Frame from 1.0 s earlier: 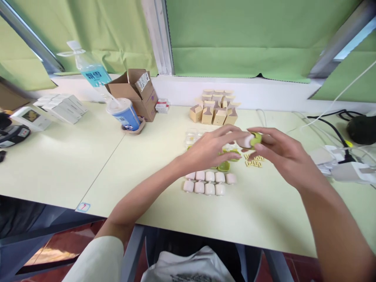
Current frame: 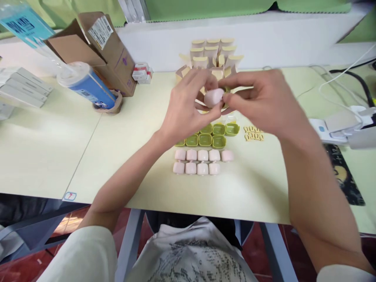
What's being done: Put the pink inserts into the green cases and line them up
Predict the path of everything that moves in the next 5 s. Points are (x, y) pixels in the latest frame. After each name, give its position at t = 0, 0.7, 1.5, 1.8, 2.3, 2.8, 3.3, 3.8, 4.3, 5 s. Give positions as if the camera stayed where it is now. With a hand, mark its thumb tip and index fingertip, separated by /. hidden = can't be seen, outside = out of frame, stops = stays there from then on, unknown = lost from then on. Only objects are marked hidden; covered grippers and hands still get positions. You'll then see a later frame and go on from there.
pink insert: (213, 97) hidden hidden hidden hidden (227, 169) stops
green case: (231, 85) (245, 75) (240, 76) (235, 81) (233, 83) (231, 84) stops
left hand: (227, 101)/(218, 94) (236, 165)/(236, 170) (227, 164)/(227, 168) (227, 164)/(224, 167) (229, 173)/(233, 163) (226, 152)/(232, 158) (228, 155)/(227, 161) (224, 158)/(217, 165) (226, 160)/(221, 167) (228, 175)/(226, 168)
right hand: (218, 97)/(213, 97) (245, 74)/(247, 62) (233, 79)/(240, 69) (228, 82)/(235, 74) (227, 84)/(232, 77) (229, 87)/(228, 80) stops

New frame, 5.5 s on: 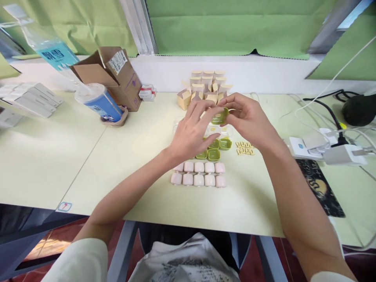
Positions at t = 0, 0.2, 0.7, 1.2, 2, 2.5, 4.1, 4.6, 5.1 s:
green case: (219, 116) (215, 118) (213, 99) (211, 100) (209, 97) (212, 103) (214, 123) (222, 138) (233, 157)
small yellow clip: hidden hidden (223, 103) (223, 105) (219, 104) (219, 107) hidden hidden (259, 148)
left hand: (223, 131)/(223, 114) (218, 126)/(220, 110) (209, 107)/(210, 94) (208, 95)/(213, 106) (204, 93)/(212, 103) (212, 99)/(213, 106) (216, 134)/(214, 114) (225, 150)/(222, 134) (231, 161)/(227, 155)
right hand: (215, 115)/(217, 108) (209, 119)/(213, 106) (215, 103)/(216, 98) (218, 106)/(219, 105) (218, 103)/(219, 101) (216, 109)/(219, 105) (210, 133)/(207, 130) (223, 132)/(224, 136) (262, 148)/(261, 151)

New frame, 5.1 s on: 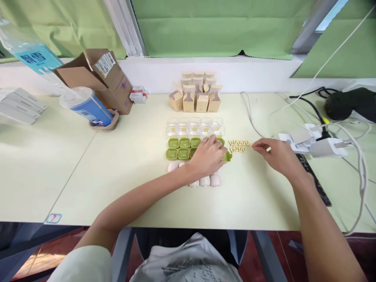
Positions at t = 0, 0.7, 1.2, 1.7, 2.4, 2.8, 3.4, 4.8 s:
green case: (226, 156) (224, 153) (217, 153) (217, 153) (217, 153) (207, 153) (220, 154) (220, 154)
left hand: (224, 160)/(221, 154) (223, 155)/(216, 161) (213, 141)/(213, 147) (164, 142)/(164, 140) (167, 147)/(168, 142) (167, 147)/(168, 143) (167, 147)/(167, 142) (192, 195)/(197, 169)
right hand: (254, 145)/(253, 148) (253, 151)/(251, 150) (252, 150)/(250, 149) (229, 148)/(224, 145) (219, 148)/(212, 149) (206, 157)/(205, 156) (227, 144)/(222, 144) (194, 191)/(190, 164)

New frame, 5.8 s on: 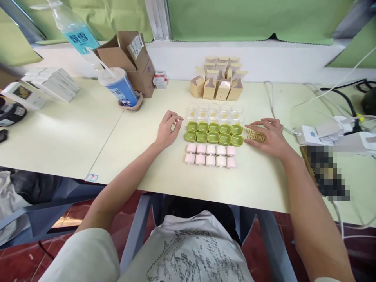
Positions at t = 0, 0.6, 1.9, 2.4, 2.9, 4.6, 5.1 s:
blue drink cup with lid and straw: (119, 87) (119, 87) hidden (114, 90) (198, 219) hidden (124, 91)
right hand: (245, 138)/(244, 127) (244, 136)/(242, 126) (252, 127)/(246, 129) (254, 125)/(249, 128) (253, 126)/(248, 129) (255, 125)/(250, 128) (259, 123)/(253, 126)

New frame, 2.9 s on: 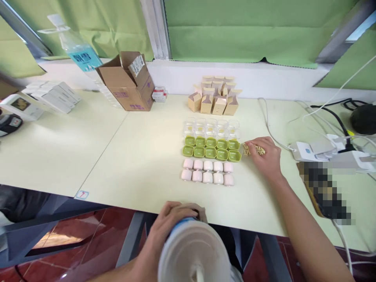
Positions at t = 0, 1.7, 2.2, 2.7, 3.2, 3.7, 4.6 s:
blue drink cup with lid and straw: (194, 252) hidden (124, 106) (121, 99) (124, 101) stops

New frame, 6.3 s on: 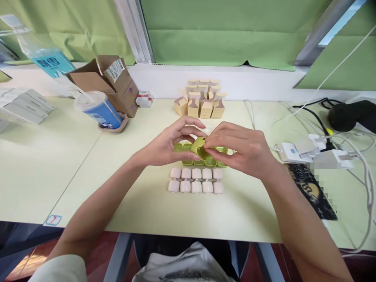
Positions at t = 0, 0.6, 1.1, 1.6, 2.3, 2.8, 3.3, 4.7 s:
green case: (200, 147) (194, 149) (194, 149) (195, 147) (192, 139) (196, 144) stops
small yellow clip: (204, 144) (196, 149) hidden hidden (192, 141) (197, 145) stops
left hand: (202, 160)/(204, 132) (191, 149)/(204, 131) (190, 147)/(204, 129) (192, 142)/(203, 129) (186, 137)/(195, 122) (191, 143)/(198, 126) (190, 144)/(198, 126) (192, 143)/(192, 124)
right hand: (209, 145)/(202, 155) (201, 151)/(198, 159) (199, 152)/(193, 160) (206, 147)/(195, 154) (206, 149)/(203, 139) (204, 151)/(197, 137) (213, 142)/(208, 141) (202, 144)/(194, 147)

